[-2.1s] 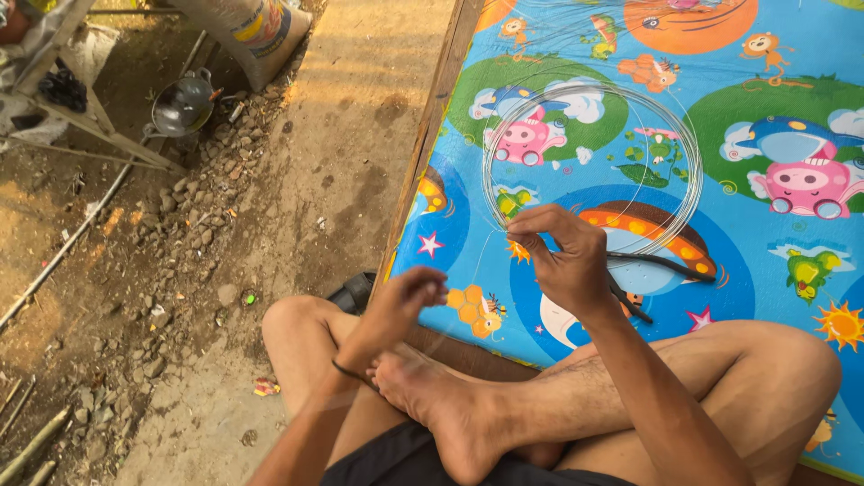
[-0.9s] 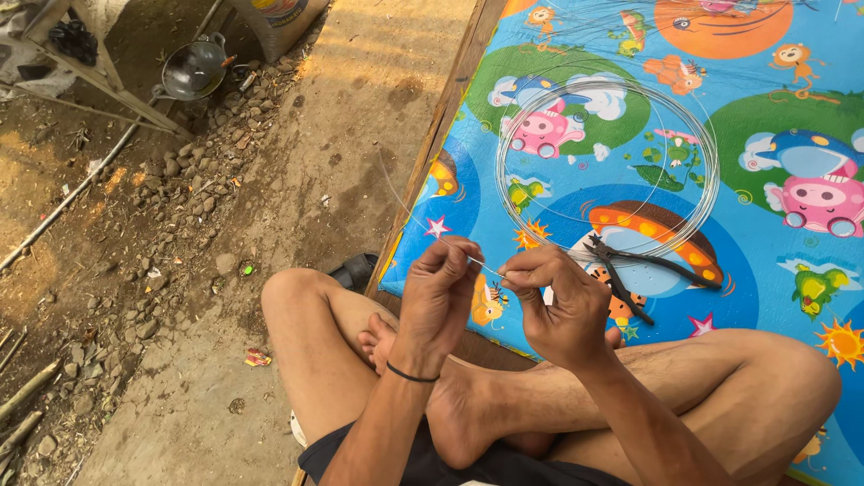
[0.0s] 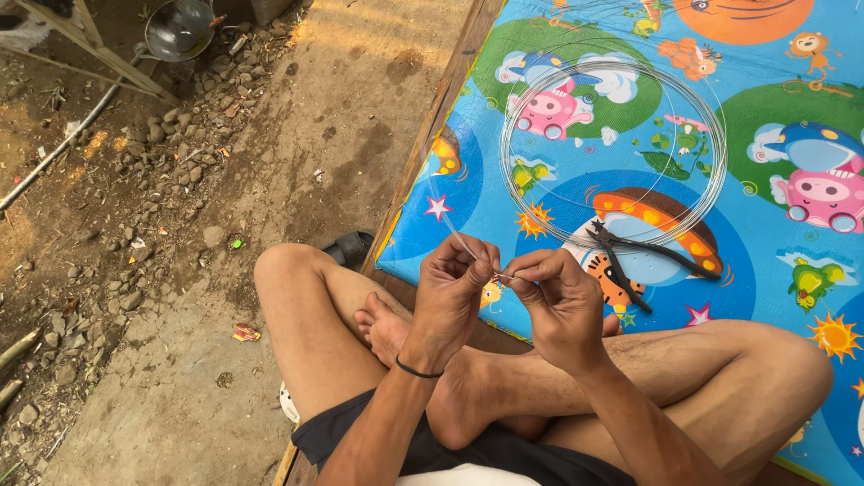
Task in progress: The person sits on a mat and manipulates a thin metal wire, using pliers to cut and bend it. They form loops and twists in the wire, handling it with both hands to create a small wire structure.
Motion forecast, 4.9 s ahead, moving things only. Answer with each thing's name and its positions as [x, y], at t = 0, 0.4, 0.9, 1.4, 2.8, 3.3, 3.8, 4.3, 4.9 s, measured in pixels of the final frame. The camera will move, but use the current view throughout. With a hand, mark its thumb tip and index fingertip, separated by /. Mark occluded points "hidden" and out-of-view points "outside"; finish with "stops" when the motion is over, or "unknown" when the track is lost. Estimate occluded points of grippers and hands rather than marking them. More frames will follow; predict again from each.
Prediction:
doubled thin silver wire: [475, 257] [471, 251] [485, 244] [506, 229] [498, 225] [488, 220] [456, 221] [447, 226] [438, 230]
left hand: [486, 263]/[482, 260] [487, 262]/[481, 264] [498, 254]/[496, 253] [507, 223]/[508, 223] [499, 220]/[496, 216] [478, 199]/[476, 197] [423, 181]/[421, 181] [393, 167]/[393, 168] [369, 162]/[367, 161]
right hand: [515, 281]/[527, 278] [505, 284]/[514, 275] [507, 270]/[515, 254] [515, 245]/[516, 243] [516, 257]/[520, 262] [547, 304]/[554, 307] [547, 314]/[551, 314] [543, 320]/[549, 320] [541, 321]/[547, 321]

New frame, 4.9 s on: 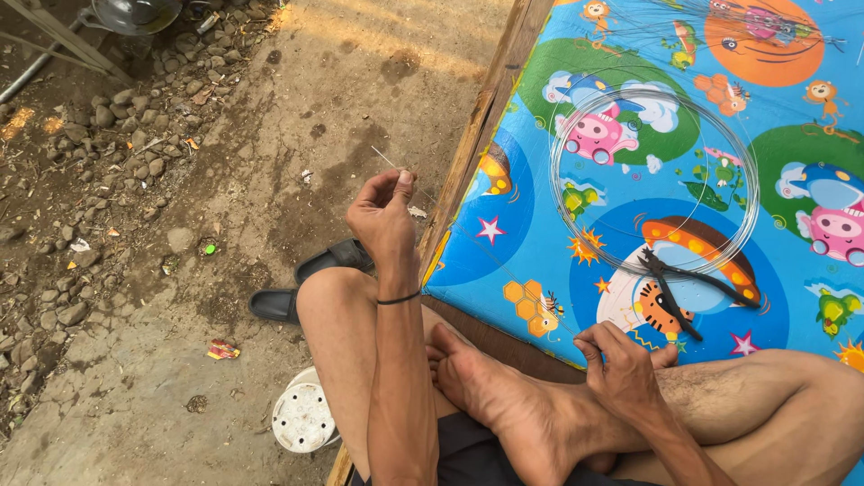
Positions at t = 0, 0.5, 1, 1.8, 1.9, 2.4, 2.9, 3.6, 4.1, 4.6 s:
black-handled pliers: [667, 275] [667, 275] [660, 259] [666, 265] [669, 271] [673, 295] [670, 300] [673, 301] [662, 300] [652, 294]
doubled thin silver wire: [479, 250] [478, 260] [509, 225] [691, 243] [671, 245] [640, 263] [645, 265] [637, 269] [630, 268] [501, 252]
left hand: [406, 174]/[403, 172] [369, 169]/[365, 169] [485, 195]/[465, 197] [692, 241]/[695, 236] [676, 243]/[673, 241] [649, 265]/[641, 265] [651, 272]/[644, 267] [643, 276]/[635, 269] [634, 272]/[631, 265] [604, 252]/[598, 246]
right hand: [580, 341]/[585, 341] [577, 339]/[581, 337] [637, 280]/[679, 237] [642, 294]/[632, 287] [620, 306]/[627, 301] [621, 325]/[625, 324] [620, 327]/[620, 328] [618, 330]/[618, 331] [610, 325]/[614, 329] [606, 311]/[610, 313]

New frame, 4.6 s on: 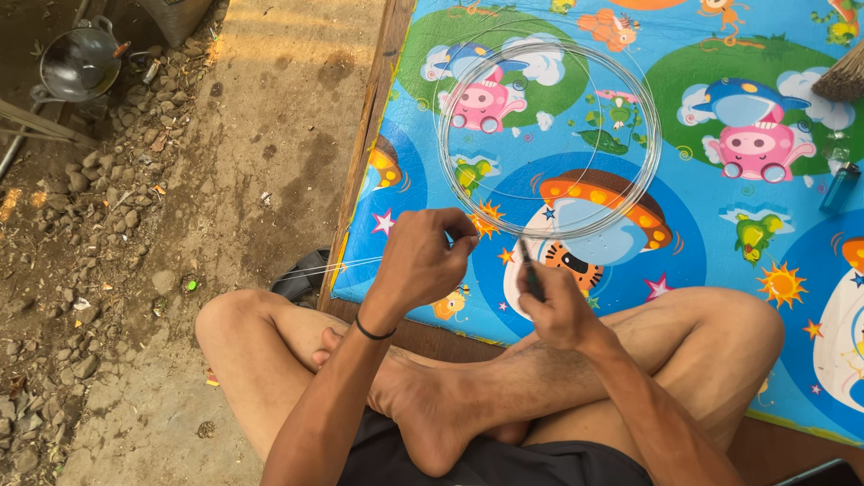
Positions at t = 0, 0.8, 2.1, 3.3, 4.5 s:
black-handled pliers: [532, 275] [547, 247] stops
doubled thin silver wire: [371, 261] [474, 202] [435, 219] [418, 260] [398, 258]
left hand: [476, 242]/[475, 236] [558, 318]/[560, 314] [406, 163]/[423, 170] [397, 255]/[393, 228] [354, 221]/[365, 231]
right hand: [524, 294]/[529, 296] [481, 215]/[467, 215] [458, 251]/[445, 244] [451, 280]/[435, 302] [431, 277]/[418, 297]

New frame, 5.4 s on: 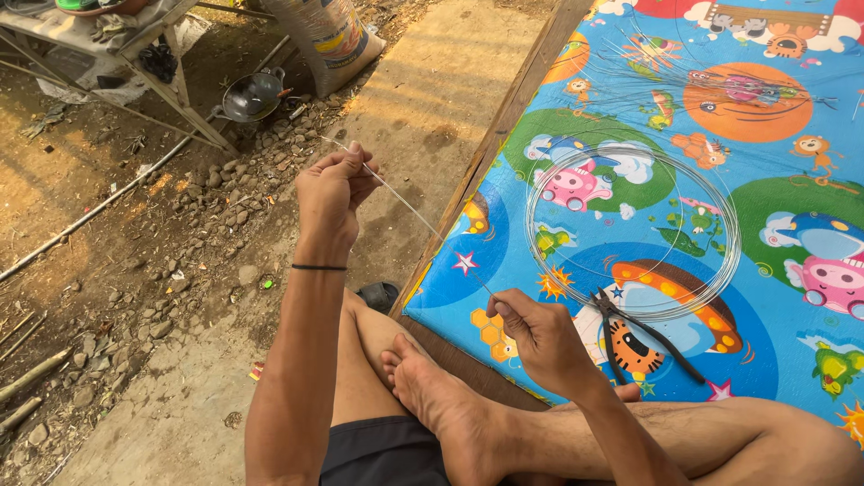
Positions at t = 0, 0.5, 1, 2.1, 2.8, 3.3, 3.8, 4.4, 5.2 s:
doubled thin silver wire: [425, 223] [402, 242] [408, 246] [394, 239] [399, 260] [375, 233] [389, 241] [423, 238] [454, 210]
single curved thin wire strand: [680, 223] [680, 223] [680, 223] [680, 223] [680, 223] [680, 223] [680, 223] [566, 144] [594, 98]
left hand: [353, 144]/[363, 156] [337, 155]/[351, 164] [330, 163]/[340, 165] [302, 154]/[305, 155] [267, 177]/[277, 172] [379, 201]/[382, 207] [456, 196]/[457, 196] [479, 203]/[482, 202] [476, 195]/[476, 196]
right hand: [497, 306]/[492, 310] [495, 323]/[492, 319] [498, 324]/[498, 332] [492, 328]/[493, 344] [502, 333]/[496, 336] [607, 273]/[622, 249] [597, 290]/[603, 288] [571, 161]/[570, 155] [602, 106]/[602, 103]

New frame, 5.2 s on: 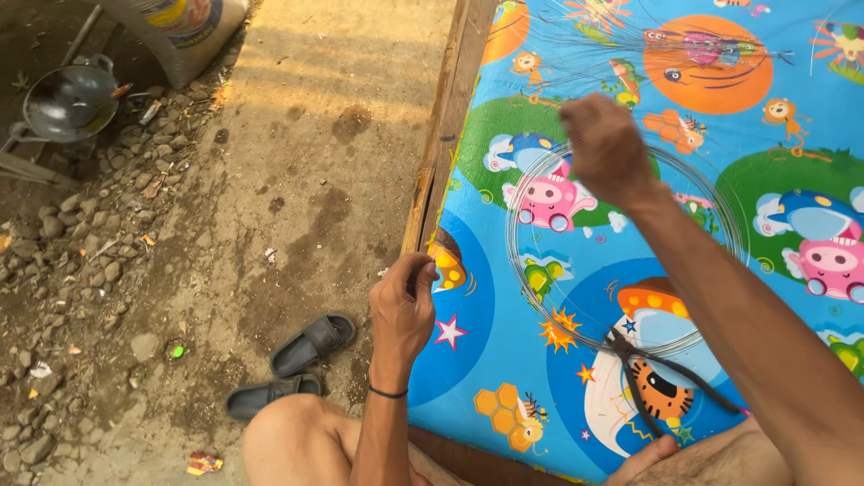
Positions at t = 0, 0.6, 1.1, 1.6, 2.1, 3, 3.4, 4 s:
doubled thin silver wire: [405, 283] [552, 334] [649, 431] [679, 477] outside outside outside outside
single curved thin wire strand: [564, 119] [674, 384] outside outside outside outside outside outside
left hand: [431, 260]/[430, 258] [559, 334]/[553, 326] [663, 447]/[646, 425] outside outside outside outside outside
right hand: [566, 118]/[565, 114] [650, 372]/[649, 354] [705, 464]/[701, 444] outside outside outside outside outside

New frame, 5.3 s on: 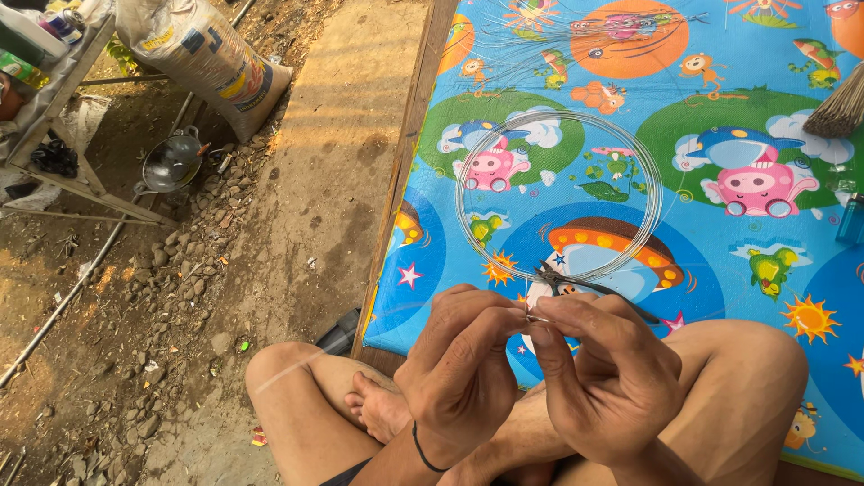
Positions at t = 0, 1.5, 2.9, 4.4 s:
doubled thin silver wire: [391, 313] [384, 282] [512, 300] [304, 325]
single curved thin wire strand: [543, 317] [678, 258] [658, 241] [646, 294]
left hand: [504, 308]/[510, 308] [508, 302]/[525, 279] [504, 305]/[508, 295] [468, 331]/[492, 298]
right hand: [539, 325]/[561, 303] [548, 287]/[556, 287] [521, 296]/[532, 287] [504, 313]/[506, 303]

